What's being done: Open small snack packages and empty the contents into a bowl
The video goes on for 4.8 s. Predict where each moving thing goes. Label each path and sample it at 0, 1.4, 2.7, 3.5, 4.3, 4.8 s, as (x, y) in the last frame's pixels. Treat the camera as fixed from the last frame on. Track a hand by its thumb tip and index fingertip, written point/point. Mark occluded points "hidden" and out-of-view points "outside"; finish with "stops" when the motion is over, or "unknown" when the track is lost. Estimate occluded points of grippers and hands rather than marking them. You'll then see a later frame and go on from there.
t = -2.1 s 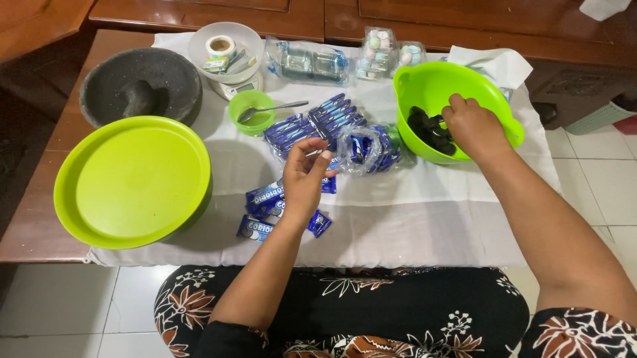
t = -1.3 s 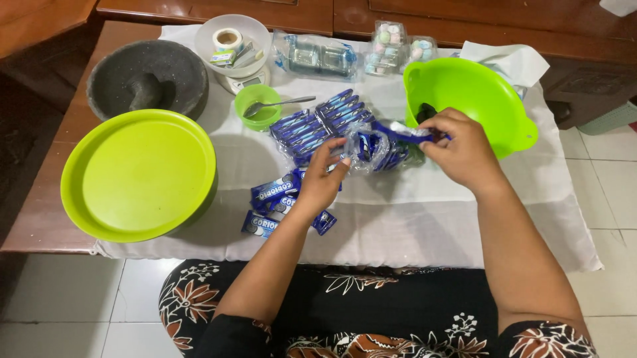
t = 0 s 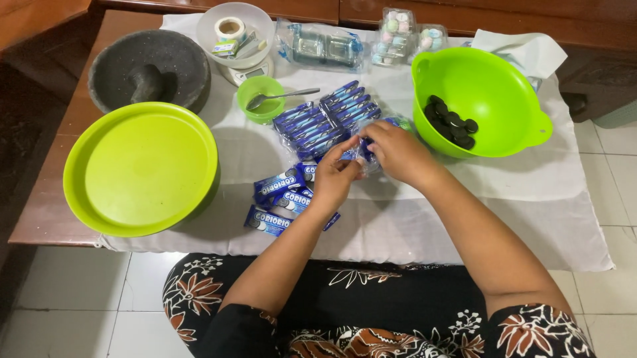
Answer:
blue cookie packet: (297, 202) (297, 202) (354, 173) (361, 178) (345, 197) (353, 179)
left hand: (361, 163)/(357, 138) (336, 146)/(328, 121) (360, 175)/(359, 166) (366, 172)/(367, 164) (352, 162)/(357, 168) (350, 154)/(355, 157)
right hand: (371, 148)/(362, 137) (383, 133)/(376, 127) (373, 162)/(376, 159) (373, 166)/(370, 163) (355, 172)/(358, 169) (360, 160)/(363, 159)

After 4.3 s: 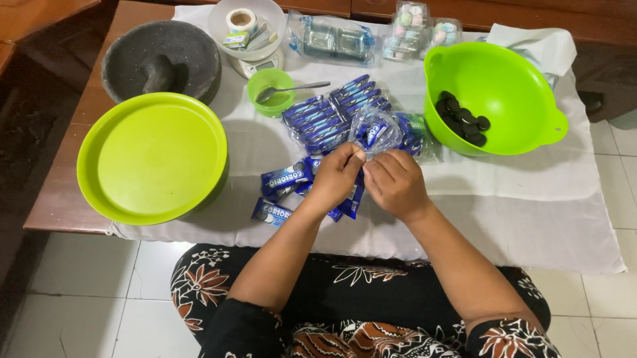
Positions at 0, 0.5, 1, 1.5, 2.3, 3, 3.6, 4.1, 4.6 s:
blue cookie packet: (353, 191) (361, 173) (319, 164) (351, 155) (491, 118) (497, 94) (380, 139) (374, 142) hidden
left hand: (361, 157)/(366, 163) (359, 148)/(364, 152) (298, 125)/(304, 127) (321, 132)/(327, 132) (297, 186)/(298, 162) (302, 184)/(297, 164) (358, 151)/(360, 131) (357, 149)/(360, 129) (357, 146)/(359, 123)
right hand: (364, 167)/(367, 164) (369, 155)/(372, 154) (337, 218)/(335, 217) (359, 169)/(370, 165) (509, 123)/(498, 111) (528, 98)/(531, 89) (384, 129)/(378, 129) (373, 138)/(370, 137) (373, 146)/(368, 142)

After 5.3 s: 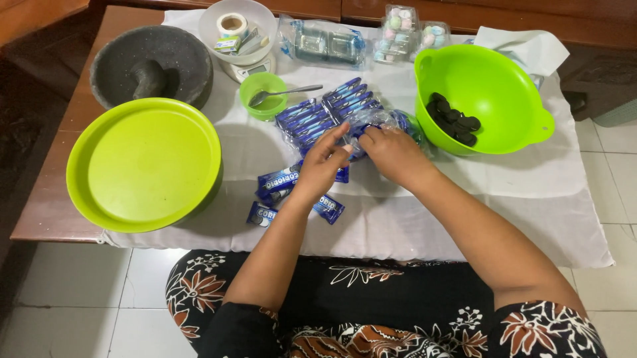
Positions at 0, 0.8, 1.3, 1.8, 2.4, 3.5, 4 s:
blue cookie packet: (280, 179) (286, 173) (290, 170) (349, 172) (347, 192) (312, 175) (334, 165)
left hand: (349, 147)/(347, 125) (294, 176)/(286, 156) (292, 182)/(280, 167) (347, 163)/(361, 173) (359, 158)/(362, 158) (280, 126)/(288, 129) (298, 134)/(308, 138)
right hand: (373, 144)/(368, 142) (381, 144)/(387, 120) (378, 157)/(379, 150) (373, 154)/(367, 153) (363, 162)/(365, 161) (338, 222)/(340, 223) (340, 181)/(347, 183)

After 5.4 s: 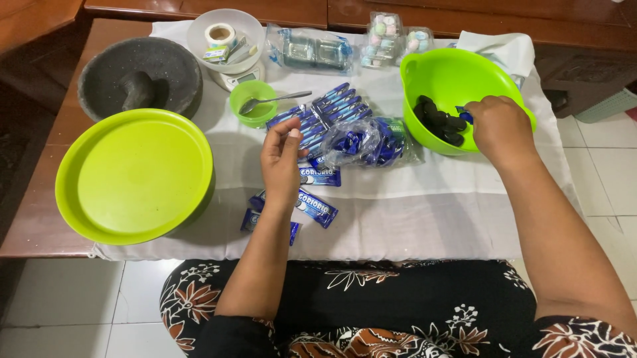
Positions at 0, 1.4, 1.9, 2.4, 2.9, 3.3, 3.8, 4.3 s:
blue cookie packet: (465, 116) (352, 154) hidden hidden hidden hidden hidden hidden
blue cookie packet: (320, 161) (320, 161) (320, 161) (320, 161) (320, 161) (334, 163) (336, 162) (341, 162)
clear plastic bag of wrappers: (366, 142) (371, 145) (369, 142) (370, 141) (364, 126) (359, 134) (359, 139) (366, 139)
left hand: (295, 134)/(299, 121) (335, 152)/(335, 134) (330, 151)/(331, 133) (333, 148)/(336, 132) (327, 149)/(325, 134) (322, 176)/(328, 165) (319, 171)/(324, 165) (317, 165)/(324, 162)
right hand: (479, 118)/(470, 111) (356, 152)/(353, 150) (343, 151)/(342, 149) (358, 154)/(358, 146) (359, 134)/(358, 135) (347, 152)/(352, 120) (364, 157)/(367, 148) (377, 149)/(372, 137)

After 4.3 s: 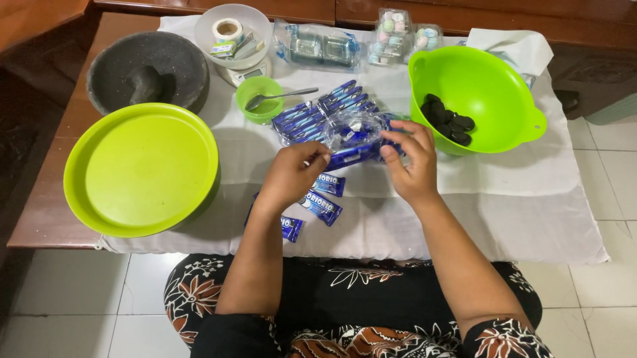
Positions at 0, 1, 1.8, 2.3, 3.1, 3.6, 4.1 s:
blue cookie packet: (353, 154) (354, 165) (345, 188) (330, 175) (352, 149) (467, 113) (493, 94)
left hand: (322, 161)/(329, 158) (346, 154)/(352, 153) (344, 156)/(349, 165) (316, 140)/(323, 143) (322, 136)/(327, 135) (317, 157)/(308, 158) (319, 165)/(306, 160)
right hand: (383, 146)/(379, 134) (360, 158)/(359, 138) (352, 161)/(351, 165) (347, 195)/(347, 200) (362, 163)/(372, 163) (490, 113)/(493, 103) (506, 96)/(497, 89)

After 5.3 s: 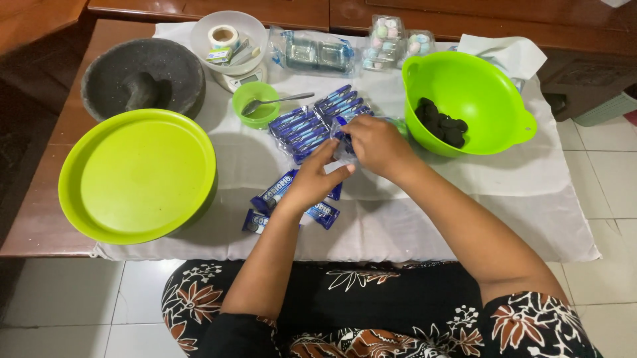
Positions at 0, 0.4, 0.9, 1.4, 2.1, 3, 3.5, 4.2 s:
blue cookie packet: (331, 190) (331, 190) (331, 190) (331, 190) (316, 184) (344, 166) (351, 187) (340, 186)
left hand: (354, 168)/(338, 144) (348, 169)/(332, 135) (356, 179)/(344, 139) (332, 163)/(328, 128) (307, 189)/(299, 180) (337, 153)/(337, 150) (351, 170)/(358, 168) (338, 153)/(344, 152)
right hand: (355, 134)/(346, 133) (352, 155)/(353, 144) (361, 146)/(360, 139) (348, 165)/(358, 139) (333, 200)/(331, 186) (361, 182)/(368, 175) (361, 169)/(360, 162) (356, 162)/(356, 161)

